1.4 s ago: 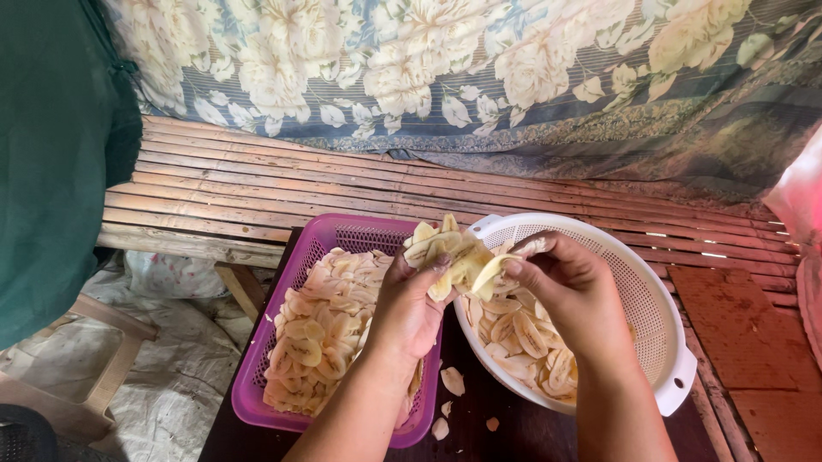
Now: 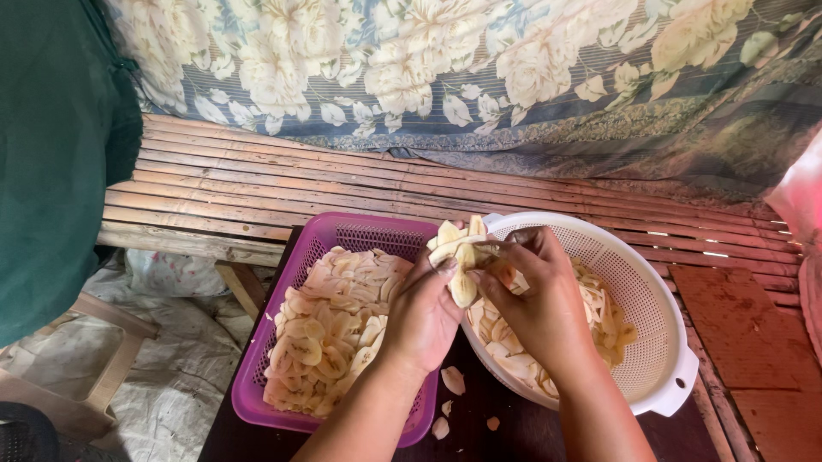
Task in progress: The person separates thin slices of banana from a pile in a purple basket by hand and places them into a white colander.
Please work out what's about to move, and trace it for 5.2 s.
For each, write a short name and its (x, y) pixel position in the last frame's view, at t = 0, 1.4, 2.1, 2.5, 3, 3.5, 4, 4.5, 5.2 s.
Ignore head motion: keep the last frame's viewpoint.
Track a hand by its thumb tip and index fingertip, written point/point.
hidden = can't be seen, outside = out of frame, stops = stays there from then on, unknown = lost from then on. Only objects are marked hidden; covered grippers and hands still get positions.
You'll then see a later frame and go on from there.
bunch of banana slices: (460, 257) (481, 282) (497, 292) (492, 290) (472, 279) (474, 279) (481, 281) (477, 285) (500, 306)
left hand: (450, 265)/(462, 223) (481, 295)/(487, 248) (478, 299)/(484, 255) (472, 287)/(483, 255) (451, 268)/(470, 248) (447, 266)/(465, 244) (462, 276)/(472, 251) (477, 299)/(478, 257) (478, 287)/(491, 269)
right hand: (475, 279)/(489, 257) (488, 287)/(503, 255) (530, 261)/(533, 251) (525, 263)/(530, 247) (493, 293)/(500, 273) (499, 278)/(501, 264) (565, 230)/(567, 240) (489, 290)/(495, 270) (496, 280)/(502, 257)

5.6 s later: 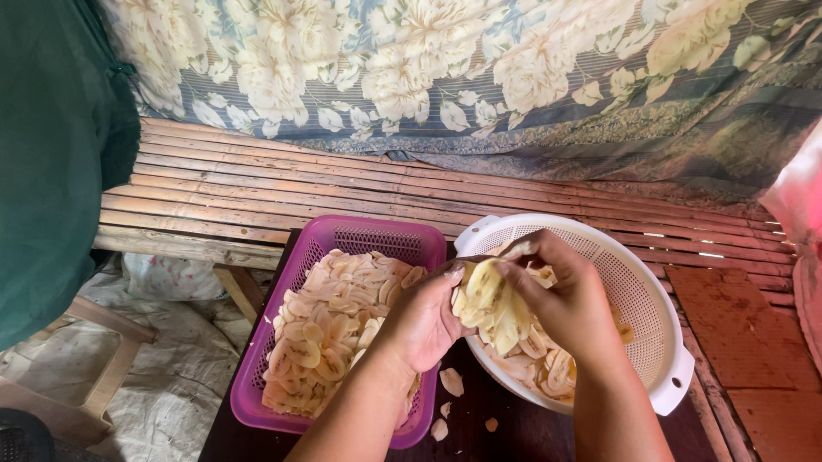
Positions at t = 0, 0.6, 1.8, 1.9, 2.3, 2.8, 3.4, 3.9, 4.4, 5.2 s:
bunch of banana slices: (492, 302) (491, 295) (482, 285) (480, 285) (471, 280) (462, 266) (445, 255) stops
left hand: (457, 271)/(488, 264) (471, 281)/(484, 264) (465, 267)/(467, 261) (464, 267)/(464, 264) (449, 261)/(452, 253) (455, 271)/(442, 238) (428, 267)/(427, 222) (438, 276)/(434, 226) (448, 270)/(435, 226) (453, 269)/(435, 225)
right hand: (502, 271)/(505, 262) (512, 267)/(509, 252) (529, 251)/(527, 240) (537, 246)/(537, 237) (530, 250)/(531, 241) (498, 269)/(500, 265) (493, 278)/(494, 271) (474, 287)/(485, 279) (528, 250)/(529, 242) (521, 240)/(518, 242)

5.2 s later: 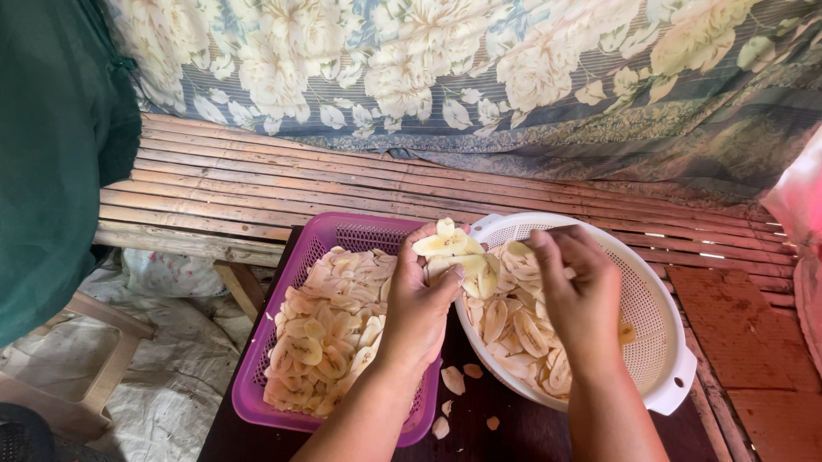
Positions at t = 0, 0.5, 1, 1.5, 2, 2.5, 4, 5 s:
bunch of banana slices: (457, 257) (457, 256) (455, 256) (492, 293) (495, 308) (489, 292) (470, 269) (454, 261)
left hand: (460, 270)/(442, 226) (457, 267)/(439, 224) (453, 269)/(446, 226) (485, 294)/(488, 258) (488, 309)/(491, 268) (475, 283)/(483, 258) (439, 260)/(453, 221) (448, 258)/(441, 223)
right hand: (529, 242)/(525, 243) (501, 271)/(502, 262) (563, 237)/(562, 229) (539, 244)/(536, 244) (485, 291)/(480, 272) (569, 230)/(566, 225) (512, 264)/(520, 256) (476, 292)/(487, 275)

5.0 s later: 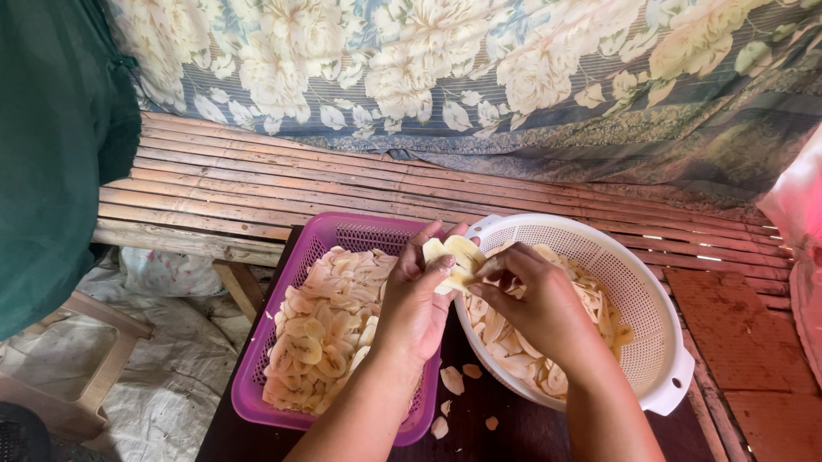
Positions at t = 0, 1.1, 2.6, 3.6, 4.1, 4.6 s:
bunch of banana slices: (453, 261) (478, 259) (506, 295) (487, 296) (479, 276) hidden
left hand: (447, 257)/(440, 222) (450, 265)/(430, 220) (498, 308)/(495, 247) (489, 289)/(476, 231) (473, 262)/(462, 202) (436, 242)/(447, 227)
right hand: (475, 292)/(486, 274) (552, 237)/(553, 232) (504, 269)/(505, 264) (557, 240)/(553, 236) (528, 264)/(515, 240) (558, 234)/(557, 218)

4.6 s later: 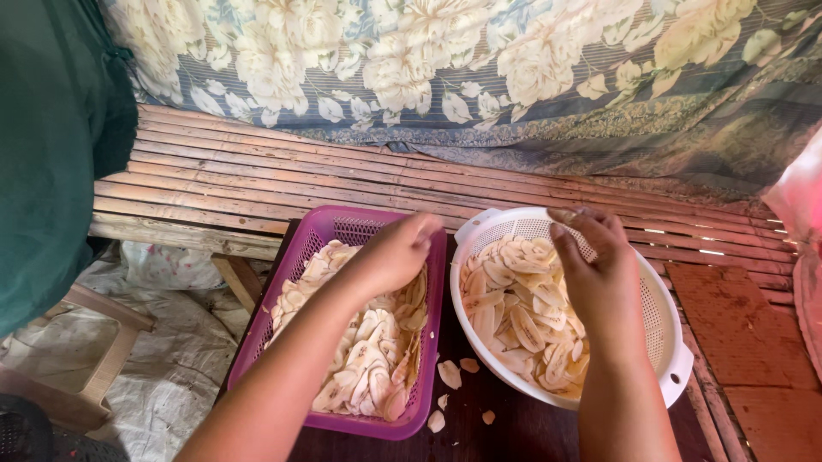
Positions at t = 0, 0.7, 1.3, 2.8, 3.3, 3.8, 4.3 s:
large bunch of banana slices: (376, 336) (390, 331) (401, 345) (434, 271) (444, 269) (408, 233) (415, 229)
left hand: (431, 237)/(443, 222) (391, 345)/(385, 317) (381, 369)/(381, 336) (425, 248)/(430, 233) (422, 249)/(431, 231) (393, 229)/(396, 208) (424, 246)/(406, 208)
right hand: (553, 231)/(553, 214) (554, 229)/(561, 217) (551, 232)/(559, 220) (477, 276)/(482, 242) (515, 250)/(514, 249) (509, 263)/(506, 245) (530, 246)/(525, 238)

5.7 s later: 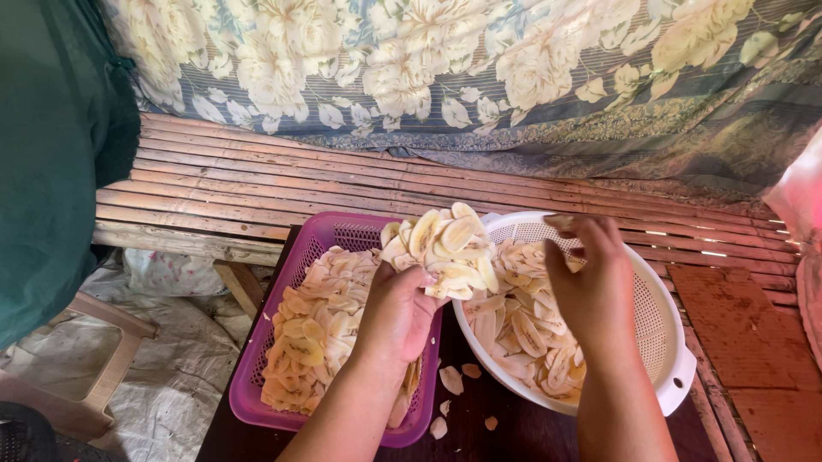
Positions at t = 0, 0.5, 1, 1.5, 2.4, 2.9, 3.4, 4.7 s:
large bunch of banana slices: (443, 250) (463, 273) (477, 283) (477, 283) (465, 275) (461, 278) (457, 273) (461, 258)
left hand: (430, 272)/(430, 230) (463, 275)/(461, 246) (470, 284)/(467, 258) (468, 283)/(470, 258) (454, 264)/(456, 245) (454, 264)/(460, 247) (450, 261)/(457, 247) (458, 289)/(458, 236)
right hand: (544, 248)/(550, 226) (504, 257)/(501, 253) (527, 250)/(530, 230) (575, 229)/(566, 240) (591, 225)/(590, 233) (483, 277)/(490, 259) (485, 286)/(497, 266) (490, 294)/(479, 269)

